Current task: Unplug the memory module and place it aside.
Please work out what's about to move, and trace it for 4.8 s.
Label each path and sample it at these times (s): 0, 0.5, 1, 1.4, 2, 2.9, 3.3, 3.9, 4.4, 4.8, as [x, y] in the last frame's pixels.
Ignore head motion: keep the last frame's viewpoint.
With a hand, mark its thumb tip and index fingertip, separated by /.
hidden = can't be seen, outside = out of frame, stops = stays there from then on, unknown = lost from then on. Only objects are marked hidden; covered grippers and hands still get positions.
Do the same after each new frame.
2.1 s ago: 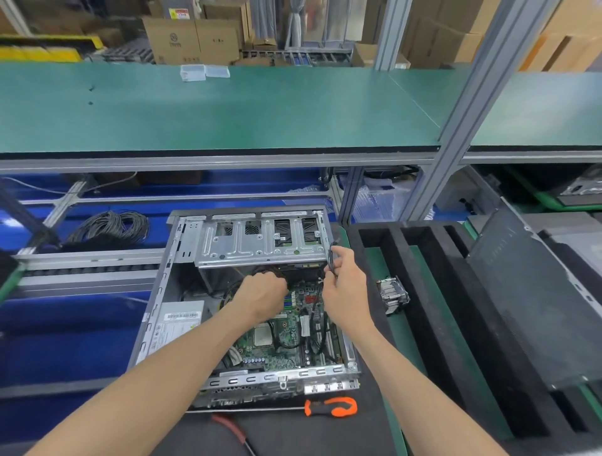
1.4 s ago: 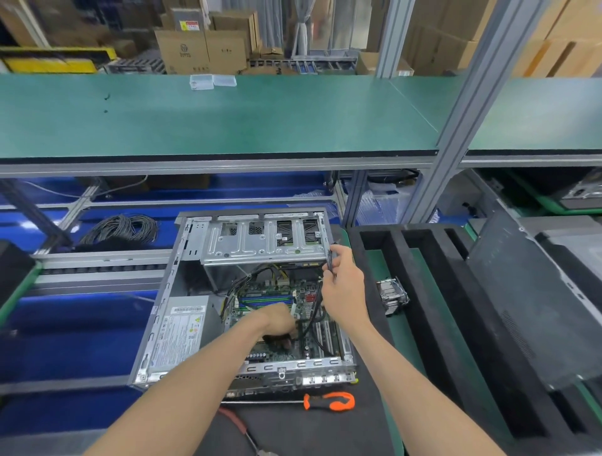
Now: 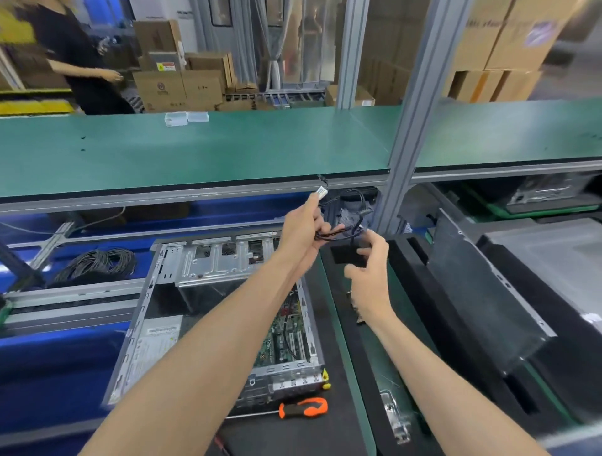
black data cable: [340, 228] [394, 296] [385, 330] [380, 330] [362, 321] stops
left hand: [317, 198]/[319, 212] [374, 267]/[374, 281] [385, 293]/[374, 309] [380, 296]/[377, 310] [294, 272]/[302, 279] [231, 345]/[245, 331] [230, 347]/[246, 330] [236, 346]/[242, 334] [240, 333]/[230, 323] [242, 338]/[234, 326]
right hand: [347, 266]/[360, 234] [397, 316]/[395, 309] [403, 343]/[405, 343] [391, 311]/[386, 317] [296, 290]/[291, 287] [248, 351]/[260, 334] [244, 360]/[256, 336] [245, 316]/[255, 309] [262, 311]/[262, 309] [265, 319]/[267, 313]

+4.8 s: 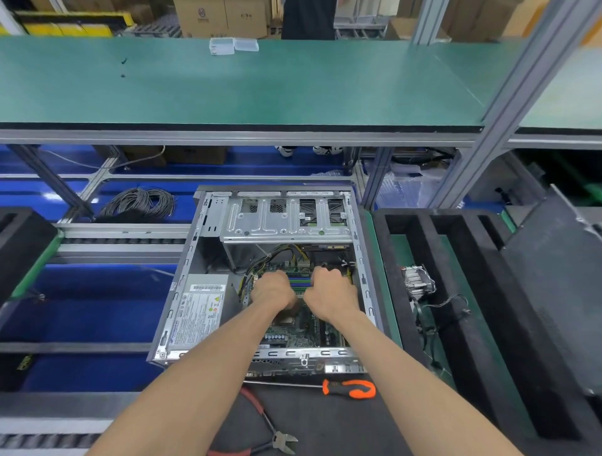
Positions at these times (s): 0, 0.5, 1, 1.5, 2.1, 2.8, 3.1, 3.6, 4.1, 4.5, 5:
square CPU chip: hidden hidden [296, 285] [330, 255] [392, 276] [388, 284] stops
left hand: [286, 304]/[277, 290] [292, 310]/[277, 295] [308, 278]/[300, 278] [330, 248]/[330, 242] [330, 267]/[334, 267] [320, 275]/[325, 276] [316, 275]/[322, 277] [296, 305]/[299, 303] [299, 322]/[288, 305] [260, 278]/[254, 269] [264, 261]/[238, 254]
right hand: [315, 289]/[316, 283] [312, 292]/[316, 287] [292, 306]/[291, 270] [329, 274]/[330, 245] [397, 289]/[392, 266] [393, 294]/[388, 271] [388, 271]/[386, 253] [317, 271]/[311, 272] [316, 287]/[318, 282] [320, 270]/[327, 274] [322, 271]/[325, 277]

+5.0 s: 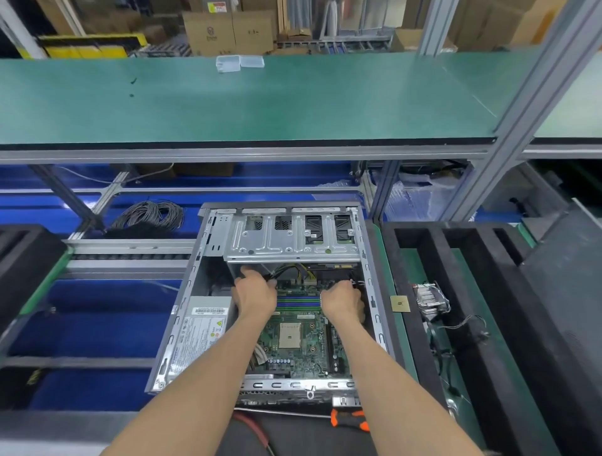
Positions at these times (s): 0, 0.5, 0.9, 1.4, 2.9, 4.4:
green memory module: [298, 302] [298, 302] [298, 302] [298, 302] [283, 293] [434, 317]
left hand: [269, 280]/[242, 273] [250, 284]/[250, 278] [257, 284]/[252, 280] [257, 282]/[254, 280] [244, 293]/[242, 291] [384, 273]/[382, 268]
right hand: [329, 290]/[332, 297] [329, 291]/[329, 298] [327, 291]/[329, 299] [332, 288]/[334, 292] [306, 292]/[304, 288] [423, 334]/[424, 330]

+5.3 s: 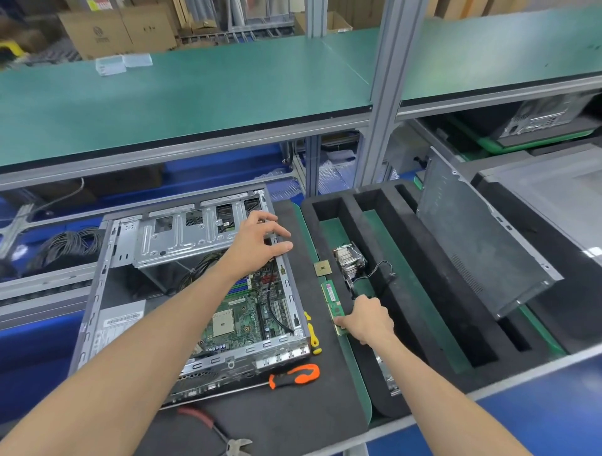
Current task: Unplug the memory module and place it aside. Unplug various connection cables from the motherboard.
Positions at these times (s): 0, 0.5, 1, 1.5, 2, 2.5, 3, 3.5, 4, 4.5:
red-handled cutting pliers: [218, 434] [218, 434] [218, 434] [218, 434] [213, 423] [222, 339] [236, 261] [269, 299] [248, 281] [241, 283]
left hand: [291, 242]/[290, 236] [259, 248]/[263, 241] [215, 296]/[216, 292] [192, 333]/[190, 336] [190, 333]/[189, 337] [164, 314]/[170, 339] [179, 277]/[188, 302] [220, 298]/[222, 317] [187, 282]/[175, 276] [184, 271]/[190, 282]
right hand: [334, 316]/[358, 316] [306, 310]/[308, 308] [257, 280]/[256, 277] outside outside/[191, 452] [174, 361]/[179, 376] [230, 262]/[204, 272] [210, 273]/[225, 295] [211, 304]/[230, 290] [219, 296]/[224, 267]

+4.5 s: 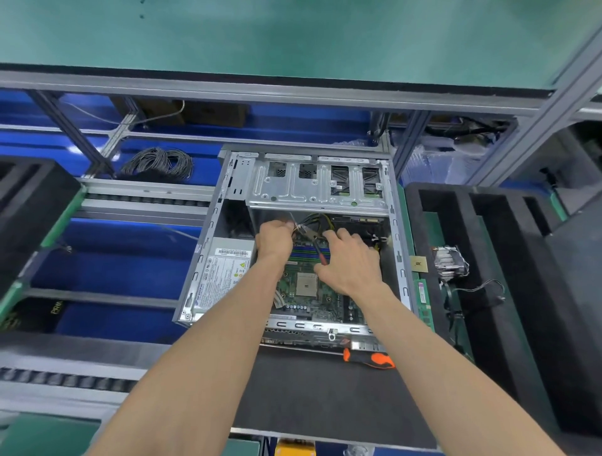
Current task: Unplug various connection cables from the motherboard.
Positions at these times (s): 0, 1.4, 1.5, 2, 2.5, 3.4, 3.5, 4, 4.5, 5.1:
red-handled cutting pliers: [319, 249] [316, 251] [316, 251] [317, 254] [315, 253] [317, 255] [316, 254] [321, 248] [338, 237] [341, 239]
white zip tie: [295, 224] [295, 224] [295, 224] [292, 223] [285, 223] [286, 223] [285, 223] [286, 223] [297, 195] [458, 196]
left hand: [286, 223]/[291, 236] [291, 240]/[300, 236] [292, 241]/[298, 239] [299, 227]/[302, 233] [293, 229]/[299, 228] [292, 229]/[297, 228] [292, 229]/[297, 228] [291, 224]/[297, 229] [313, 210]/[321, 220] [485, 189]/[481, 193]
right hand: [317, 260]/[327, 232] [322, 266]/[332, 246] [321, 267]/[332, 247] [321, 266]/[333, 248] [322, 267]/[330, 249] [329, 266]/[332, 256] [325, 266]/[331, 256] [322, 263]/[338, 247] [334, 262]/[357, 252] [367, 258]/[375, 247]

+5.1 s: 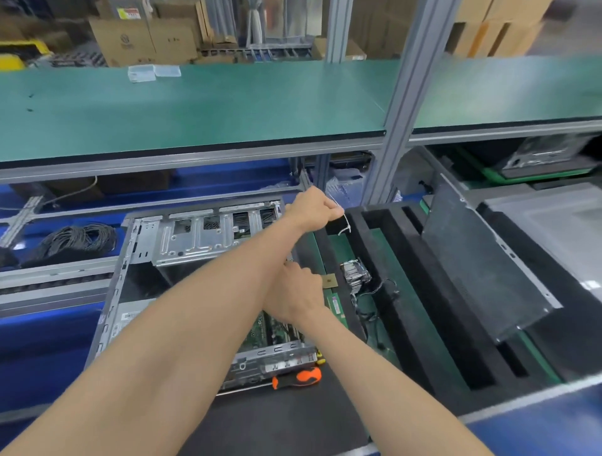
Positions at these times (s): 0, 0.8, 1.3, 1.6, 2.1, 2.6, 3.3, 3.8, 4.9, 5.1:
red-handled cutting pliers: [249, 276] [254, 278] [243, 322] [237, 397] [221, 434] [225, 437] stops
white zip tie: [341, 217] [370, 283] stops
left hand: [341, 211]/[341, 214] [198, 260]/[204, 268] [190, 291]/[197, 291] [185, 295]/[194, 294] [188, 298]/[196, 298] [186, 297]/[195, 298] [224, 284]/[206, 275] [223, 276]/[219, 284] [218, 281]/[216, 281] [213, 283]/[213, 281]
right hand: [265, 286]/[273, 275] [256, 295]/[267, 277] [246, 339]/[238, 307] [226, 409]/[205, 369] [216, 454]/[210, 403] [194, 425]/[202, 415] [246, 297]/[251, 274] [251, 277]/[252, 276] stops

